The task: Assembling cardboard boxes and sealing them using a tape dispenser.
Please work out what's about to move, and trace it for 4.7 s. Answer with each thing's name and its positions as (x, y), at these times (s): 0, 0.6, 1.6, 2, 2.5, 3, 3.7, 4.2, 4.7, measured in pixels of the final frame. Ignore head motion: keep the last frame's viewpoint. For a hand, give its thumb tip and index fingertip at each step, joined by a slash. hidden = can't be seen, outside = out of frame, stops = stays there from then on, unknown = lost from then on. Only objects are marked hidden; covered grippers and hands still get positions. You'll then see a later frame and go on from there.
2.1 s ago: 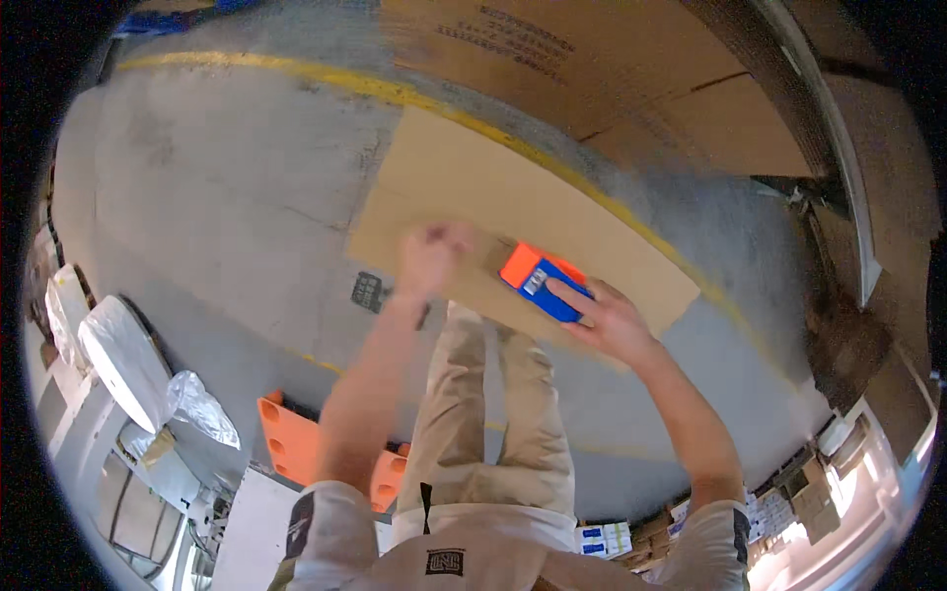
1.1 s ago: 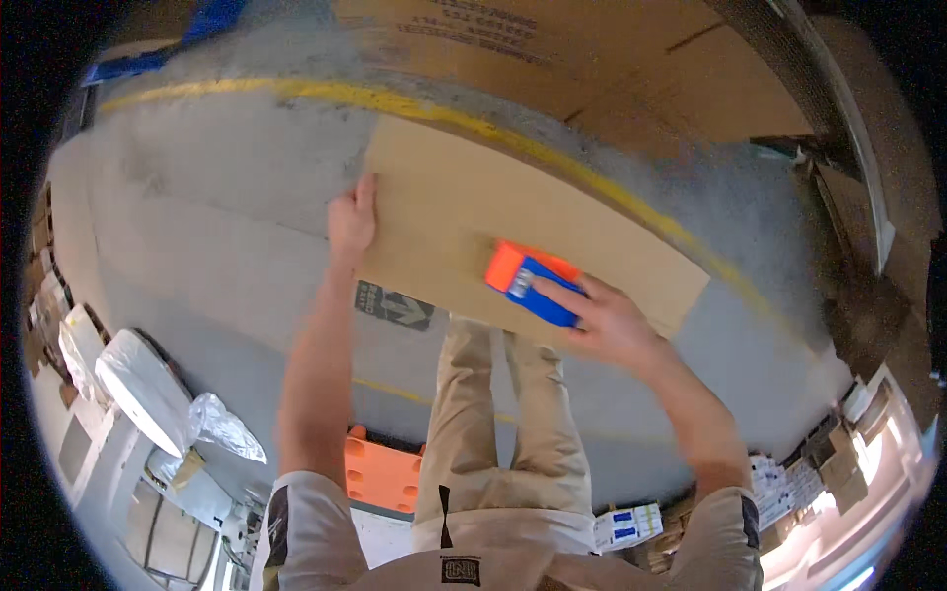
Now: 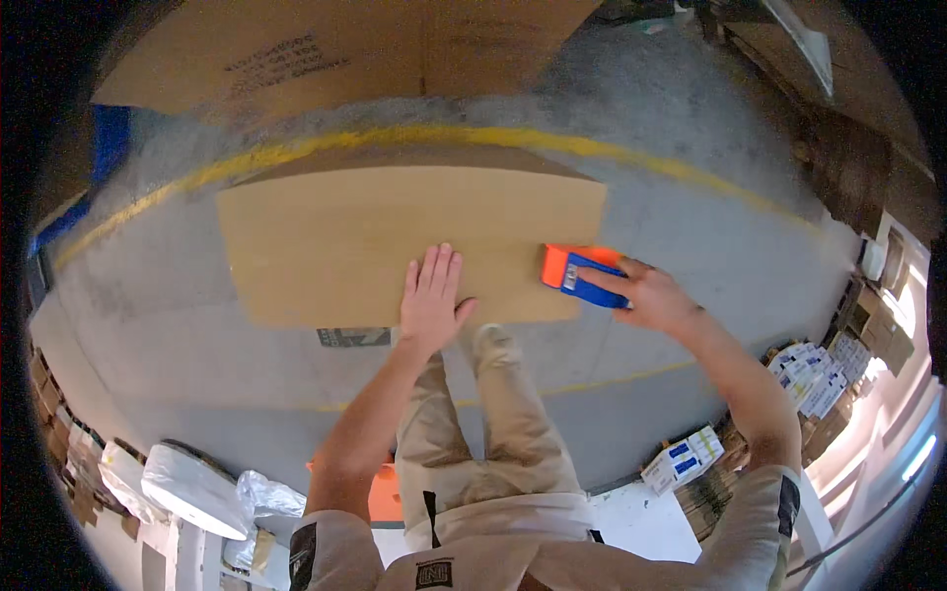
orange and blue tape dispenser: (583, 275) (586, 256) (521, 356) hidden (551, 233) (561, 370) (544, 302) (535, 340) (539, 315)
brown cardboard box: (355, 52) (355, 52) (355, 52) (355, 52) (355, 52) (355, 52) (355, 52) (375, 22) (377, 132)
right hand: (625, 311)/(590, 270) (582, 279)/(580, 254) (530, 309)/(499, 314) unknown

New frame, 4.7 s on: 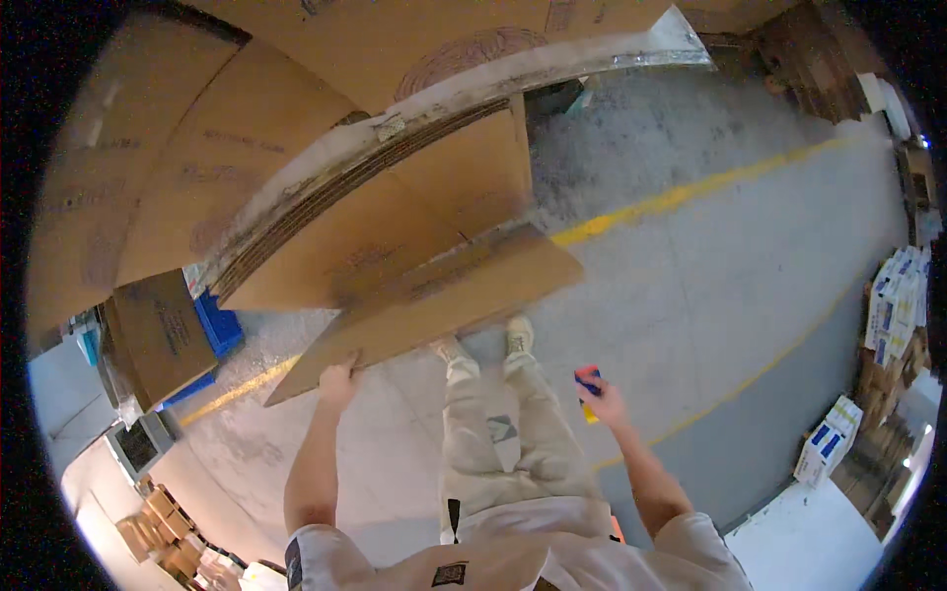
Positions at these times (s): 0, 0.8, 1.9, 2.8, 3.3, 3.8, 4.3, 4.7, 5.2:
orange and blue tape dispenser: (589, 392) (597, 385) (612, 342) (629, 344) (614, 353) (611, 328) (628, 331) (623, 332) (492, 407)
brown cardboard box: (436, 307) (498, 373) (499, 386) (501, 367) (485, 383) (482, 391) (488, 390) (486, 389) (462, 396)
left hand: (360, 370)/(353, 347) (455, 452)/(439, 425) (432, 402)/(397, 394) (450, 407)/(429, 394) (380, 401)/(358, 387) (404, 415)/(385, 423) (443, 412)/(408, 415) (455, 405)/(416, 411) (446, 403)/(410, 410)
right hand: (582, 390)/(590, 382) (597, 363)/(601, 352) (575, 366)/(596, 340) (617, 332)/(625, 318) (593, 361)/(608, 347) (598, 353)/(609, 330) (600, 353)/(617, 336) (601, 354)/(614, 333) (526, 418)/(499, 396)

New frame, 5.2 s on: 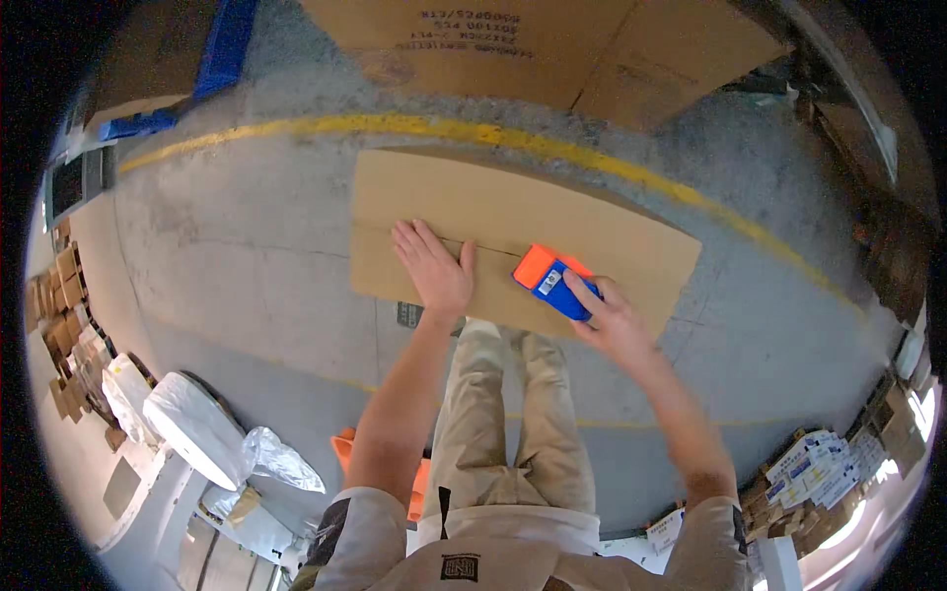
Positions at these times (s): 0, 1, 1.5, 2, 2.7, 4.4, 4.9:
orange and blue tape dispenser: (556, 282) (570, 296) (599, 301) (658, 326) (604, 306) (642, 373) hidden
brown cardboard box: (518, 244) (612, 277) (650, 288) (532, 264) (496, 257) (689, 328) hidden
left hand: (471, 244)/(416, 223) (424, 228)/(428, 231) (513, 228)/(500, 242) (382, 218)/(388, 239) (540, 308)/(533, 265) outside/(283, 561) unknown
right hand: (586, 324)/(586, 273) (607, 330)/(579, 285) (627, 334)/(604, 291) (681, 361)/(668, 320) (622, 339)/(605, 297) (646, 329)/(619, 323) (891, 376)/(883, 334)

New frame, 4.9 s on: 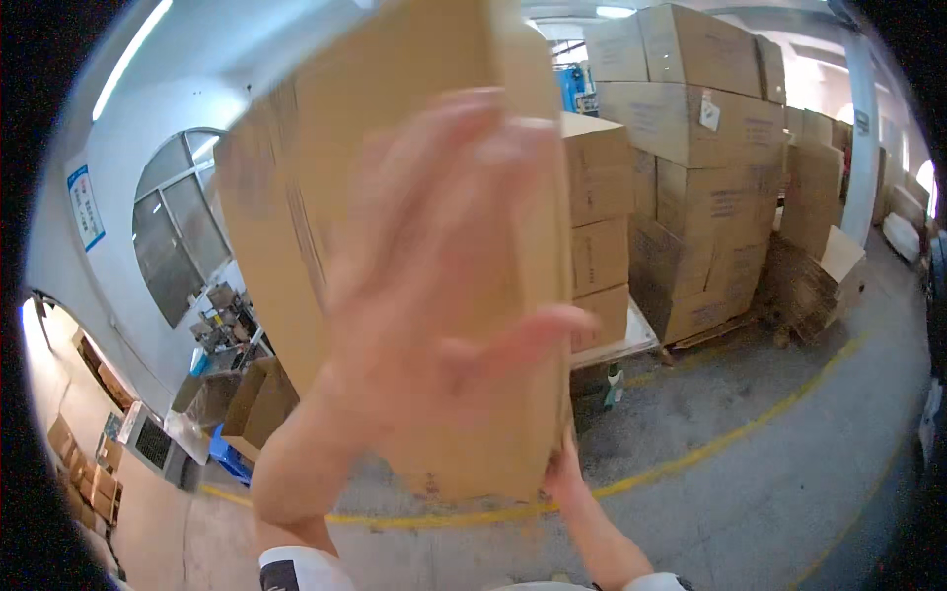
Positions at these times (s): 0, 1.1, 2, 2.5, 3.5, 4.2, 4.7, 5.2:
orange and blue tape dispenser: hidden (606, 575) (593, 588) outside (578, 535) (557, 537) (579, 531) (574, 520)
brown cardboard box: (407, 251) (478, 96) (490, 104) hidden hidden hidden hidden hidden
brown cardboard box: (487, 441) (487, 441) (487, 441) (487, 441) (480, 489) (483, 549) (483, 549) (470, 546)
left hand: (559, 323)/(495, 144) (378, 98)/(382, 107) (418, 127)/(415, 130) (478, 421)/(476, 406) (423, 507)/(422, 501) (449, 559)/(451, 555) (382, 561)/(383, 563) (408, 534)/(390, 529)
right hand: (575, 426)/(536, 430) (618, 553)/(617, 559) (573, 568)/(582, 571) outside/(599, 581) (570, 537)/(579, 531) (559, 513)/(562, 517) (575, 518)/(577, 511) (567, 542)/(572, 535)

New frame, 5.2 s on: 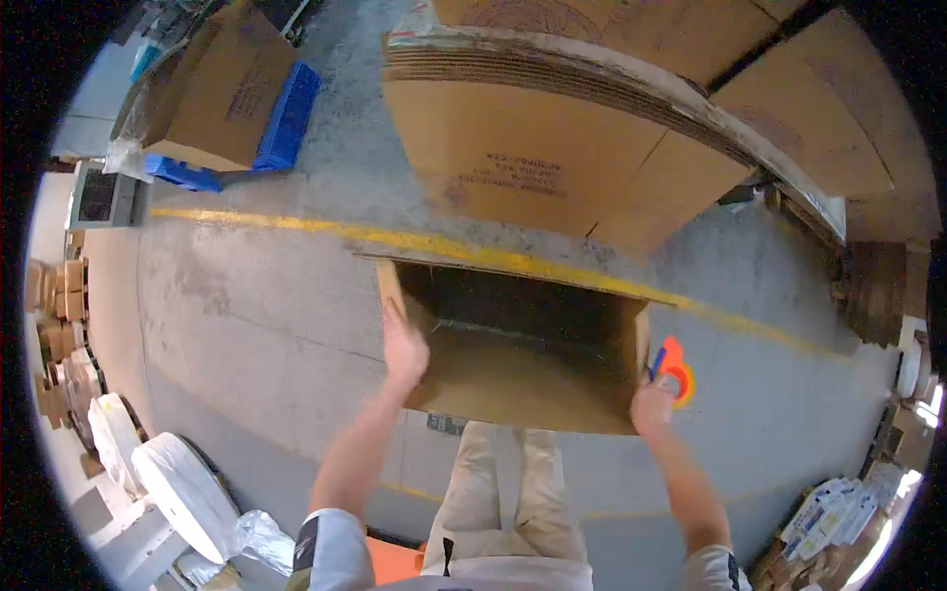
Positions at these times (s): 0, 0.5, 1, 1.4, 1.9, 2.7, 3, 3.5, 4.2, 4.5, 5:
orange and blue tape dispenser: (672, 372) (660, 364) (654, 382) (658, 374) (673, 352) (664, 373) (670, 374) (568, 371) (574, 372) (554, 364) (582, 377)
brown cardboard box: (515, 343) (516, 358) (526, 339) (533, 339) (524, 343) (508, 342) (515, 344) (515, 343) (505, 337) (505, 337) (605, 359)
left hand: (430, 322)/(398, 303) (452, 366)/(432, 331) (459, 360)/(448, 311) (448, 283)/(437, 244) (424, 325)/(395, 319) (431, 324)/(393, 314) (497, 335)/(448, 318) (492, 337)/(445, 320) (544, 351)/(550, 352) (439, 332)/(444, 335) (500, 330)/(488, 334)
right hand: (652, 400)/(660, 391) (625, 385)/(640, 372) (647, 372)/(649, 372) (638, 372)/(643, 382) (648, 363)/(656, 358) (632, 373)/(648, 373) (637, 372)/(654, 371) (592, 399)/(578, 364) (602, 397)/(582, 365) (585, 392)/(561, 357) (609, 401)/(587, 370)

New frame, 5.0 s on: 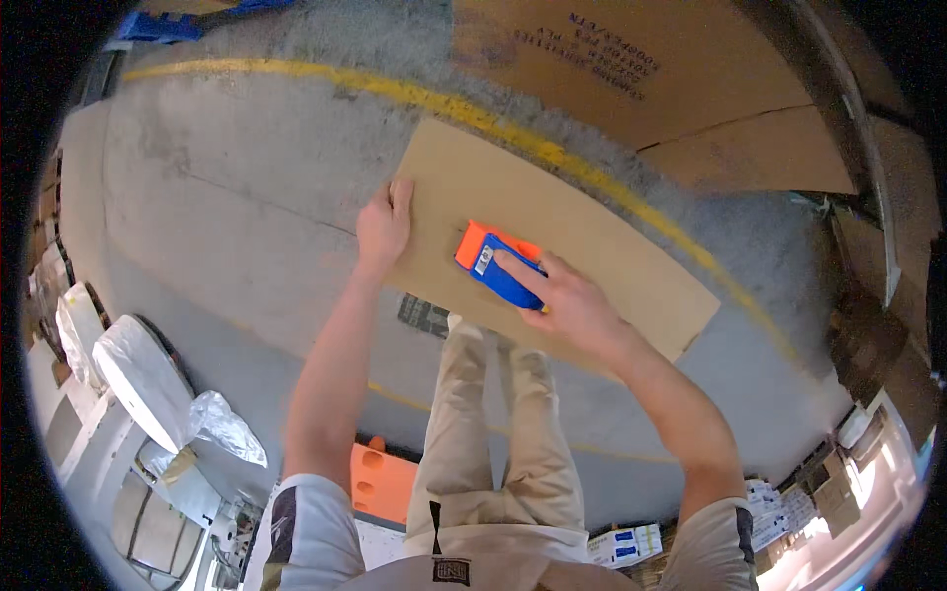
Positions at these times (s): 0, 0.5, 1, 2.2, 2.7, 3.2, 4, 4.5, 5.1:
orange and blue tape dispenser: (500, 266) (624, 322) (560, 279) (617, 283) (583, 377) (627, 340) (811, 123) (560, 402) (498, 434)
brown cardboard box: (547, 251) (463, 209) (364, 166) (443, 176) hidden hidden hidden hidden hidden
left hand: (411, 184)/(401, 189) (306, 142)/(309, 156) (362, 201)/(355, 155) (253, 133)/(256, 137) unknown
right hand: (533, 310)/(507, 257) (640, 361)/(631, 311) (596, 343)/(572, 265) (597, 269)/(598, 272) (632, 323)/(616, 298) unknown

